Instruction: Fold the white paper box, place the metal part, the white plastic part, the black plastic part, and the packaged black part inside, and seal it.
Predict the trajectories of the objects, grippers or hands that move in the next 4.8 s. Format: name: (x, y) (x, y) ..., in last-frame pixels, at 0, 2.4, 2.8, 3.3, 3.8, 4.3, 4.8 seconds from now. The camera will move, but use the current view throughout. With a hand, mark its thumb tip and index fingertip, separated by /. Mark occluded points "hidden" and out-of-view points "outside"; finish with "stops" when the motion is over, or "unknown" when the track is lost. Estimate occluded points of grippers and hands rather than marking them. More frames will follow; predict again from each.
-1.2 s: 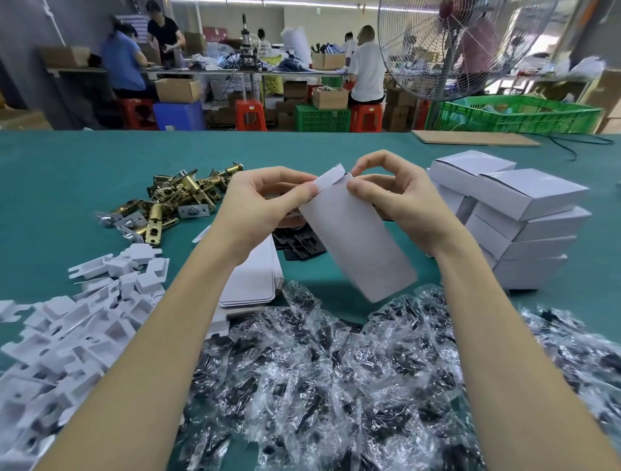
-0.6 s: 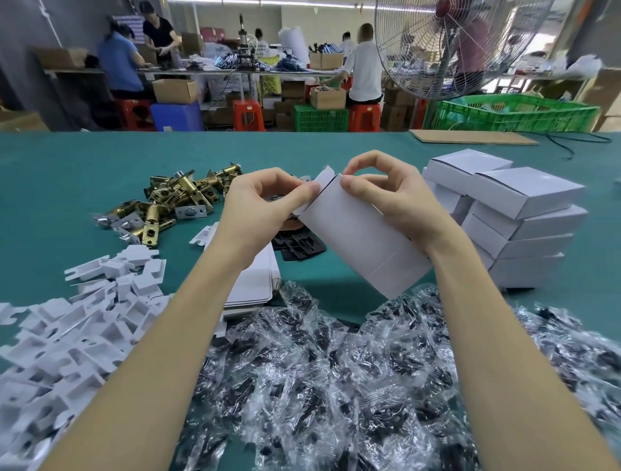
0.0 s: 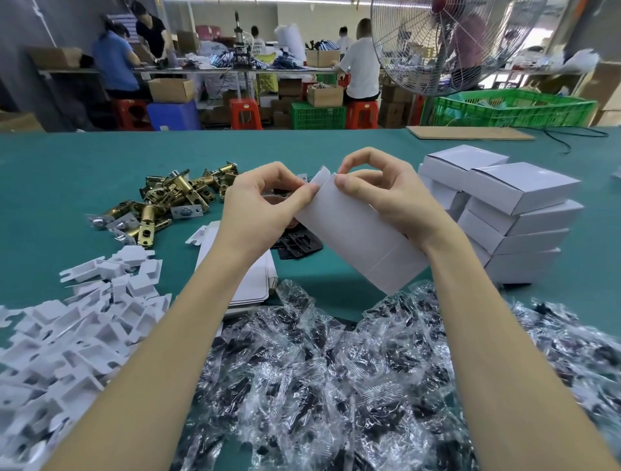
white paper box: (359, 233) hidden hidden hidden (328, 235) (327, 229) (327, 237)
brass metal latch: (146, 225) (146, 225) (145, 230) (146, 210) (251, 163) (337, 162) (312, 204)
right hand: (337, 175)/(342, 176) (174, 235)/(131, 217) (168, 233)/(126, 223) (153, 207)/(148, 207) (271, 133)/(253, 133) (350, 140)/(345, 128) (313, 206)/(303, 205)

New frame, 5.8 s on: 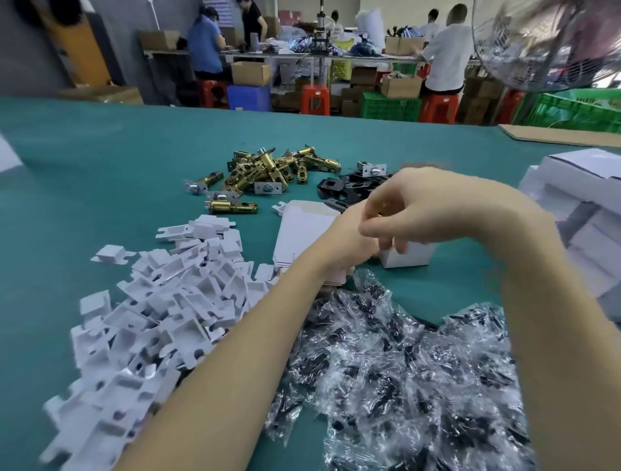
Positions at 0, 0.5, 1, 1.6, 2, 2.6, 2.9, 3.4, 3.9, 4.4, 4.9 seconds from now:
white paper box: (408, 251) (413, 240) (418, 229) (420, 241) stops
white plastic part: (264, 274) (257, 284) (389, 177) hidden hidden hidden hidden hidden hidden hidden hidden
black plastic plate: hidden hidden hidden hidden hidden hidden (451, 214) (467, 206) (473, 225) (470, 217) (454, 165)
black plastic plate: hidden hidden hidden hidden hidden hidden hidden hidden (468, 237) (479, 246) (479, 246)
right hand: (363, 224)/(367, 237) (252, 275)/(252, 267) (403, 163)/(395, 164) (457, 176)/(445, 180) (463, 187)/(434, 195) (449, 222)/(451, 205) (456, 220)/(458, 211) (476, 199)/(476, 192) (477, 221)/(470, 207) (460, 213)/(480, 203) (467, 148)/(463, 147)

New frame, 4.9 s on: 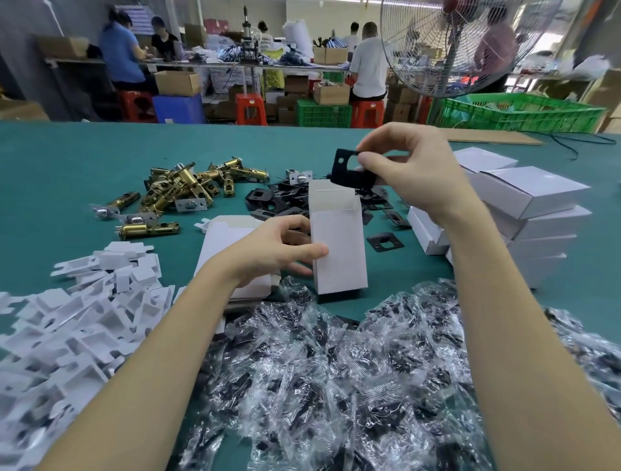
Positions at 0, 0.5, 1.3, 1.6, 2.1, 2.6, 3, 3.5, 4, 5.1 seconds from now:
white paper box: (339, 245) (339, 246) (328, 230) stops
black plastic plate: (353, 170) (326, 208) hidden hidden hidden hidden hidden hidden hidden hidden
black part in clear bag: hidden hidden hidden (380, 322) (369, 227) (339, 196) (337, 198) (343, 199) (340, 208) hidden
left hand: (326, 250)/(325, 238) (327, 251)/(325, 238) (318, 244)/(318, 225) (318, 243)/(317, 221) (321, 256)/(325, 226) stops
right hand: (362, 154)/(358, 153) (337, 202)/(330, 203) (369, 202)/(368, 212) (376, 320)/(376, 312) (369, 214)/(366, 209) (350, 184)/(341, 187) (354, 187)/(334, 193) (357, 188)/(336, 188) (340, 194)/(342, 190) (359, 208)/(332, 205)

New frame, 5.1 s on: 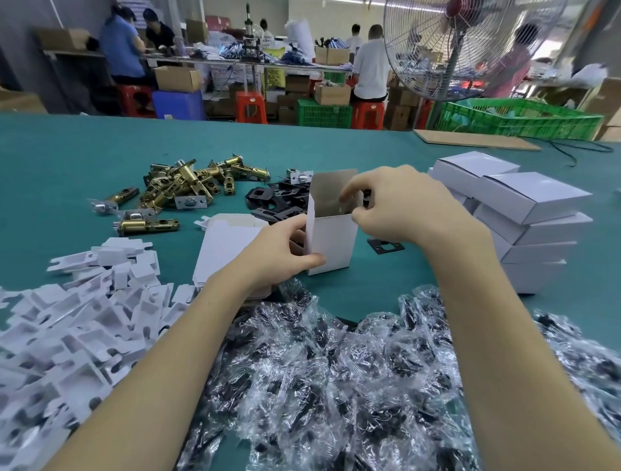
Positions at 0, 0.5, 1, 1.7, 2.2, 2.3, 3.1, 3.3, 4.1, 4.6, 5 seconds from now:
white paper box: (332, 232) (334, 230) (333, 214) (342, 228) (327, 233) (327, 234) (327, 236) (324, 236) (329, 238) (335, 226) (332, 229)
left hand: (323, 258)/(328, 224) (323, 264)/(326, 228) (325, 250)/(332, 216) (331, 199)/(326, 197) (308, 203)/(308, 181) (305, 206)/(306, 189) (319, 194)/(320, 191) (316, 197)/(315, 195) (321, 198)/(329, 190) (320, 182)/(326, 167) (309, 179)/(319, 176)
right hand: (362, 210)/(335, 205) (364, 196)/(362, 187) (350, 203)/(329, 213) (356, 203)/(336, 227) (340, 201)/(322, 231) (340, 201)/(321, 234) (345, 196)/(321, 233) (347, 196)/(321, 226) (329, 215)/(320, 227) (339, 197)/(332, 224) (331, 200)/(341, 231)

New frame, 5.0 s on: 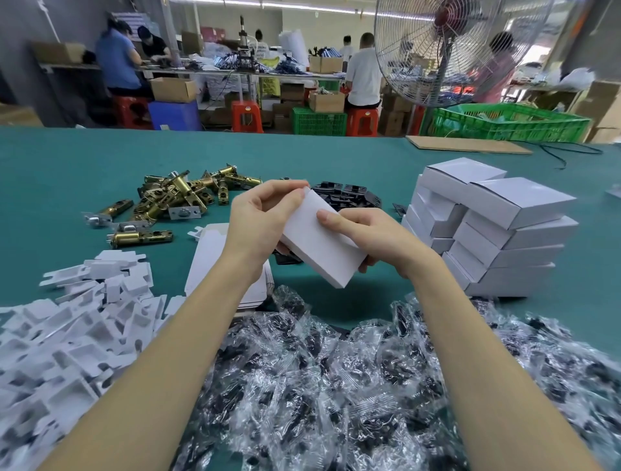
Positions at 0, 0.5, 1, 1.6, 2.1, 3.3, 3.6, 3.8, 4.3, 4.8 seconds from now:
white paper box: (322, 238) (339, 234) (353, 234) (461, 146) (485, 162) (474, 162) stops
white paper box: (215, 253) (215, 253) (215, 253) (215, 253) (215, 253) (215, 253) (240, 256) (253, 213) (336, 212) (339, 225)
left hand: (298, 189)/(307, 186) (306, 207)/(321, 196) (320, 228)/(329, 234) (432, 154)/(420, 158) (447, 137)/(438, 167) (323, 284)/(316, 266) (326, 280)/(313, 262) (345, 272)/(333, 272) (363, 256)/(308, 213) (382, 245)/(312, 182)
right hand: (319, 209)/(331, 240) (349, 197)/(352, 225) (380, 184)/(360, 208) (401, 212)/(368, 230) (388, 212)/(376, 228) (232, 256)/(279, 252) (248, 252)/(272, 251) (268, 220)/(273, 219) (350, 223)/(344, 201) (358, 185)/(356, 199)

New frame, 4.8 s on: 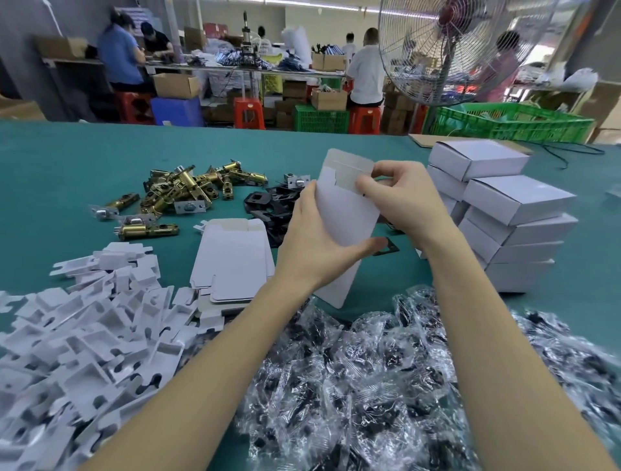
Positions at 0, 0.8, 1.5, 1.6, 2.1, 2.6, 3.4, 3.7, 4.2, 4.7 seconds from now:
white paper box: (344, 218) (365, 210) (339, 215) (334, 211) (332, 220) (333, 227) (345, 242) (352, 239) (361, 241) (357, 250)
left hand: (386, 240)/(317, 177) (381, 246)/(351, 181) (333, 214)/(337, 183) (328, 211)/(326, 180) (324, 192)/(320, 169) (314, 178)/(313, 155) (317, 178)/(317, 177) (319, 188)/(321, 169) (319, 188)/(330, 177) (329, 187)/(329, 189)
right hand: (362, 181)/(360, 194) (363, 205)/(370, 197) (345, 204)/(350, 184) (338, 199)/(356, 167) (347, 191)/(360, 181) (343, 200)/(353, 189) (339, 200)/(342, 187) (341, 188)/(343, 180) (345, 177)/(348, 177) (340, 179)/(333, 185)

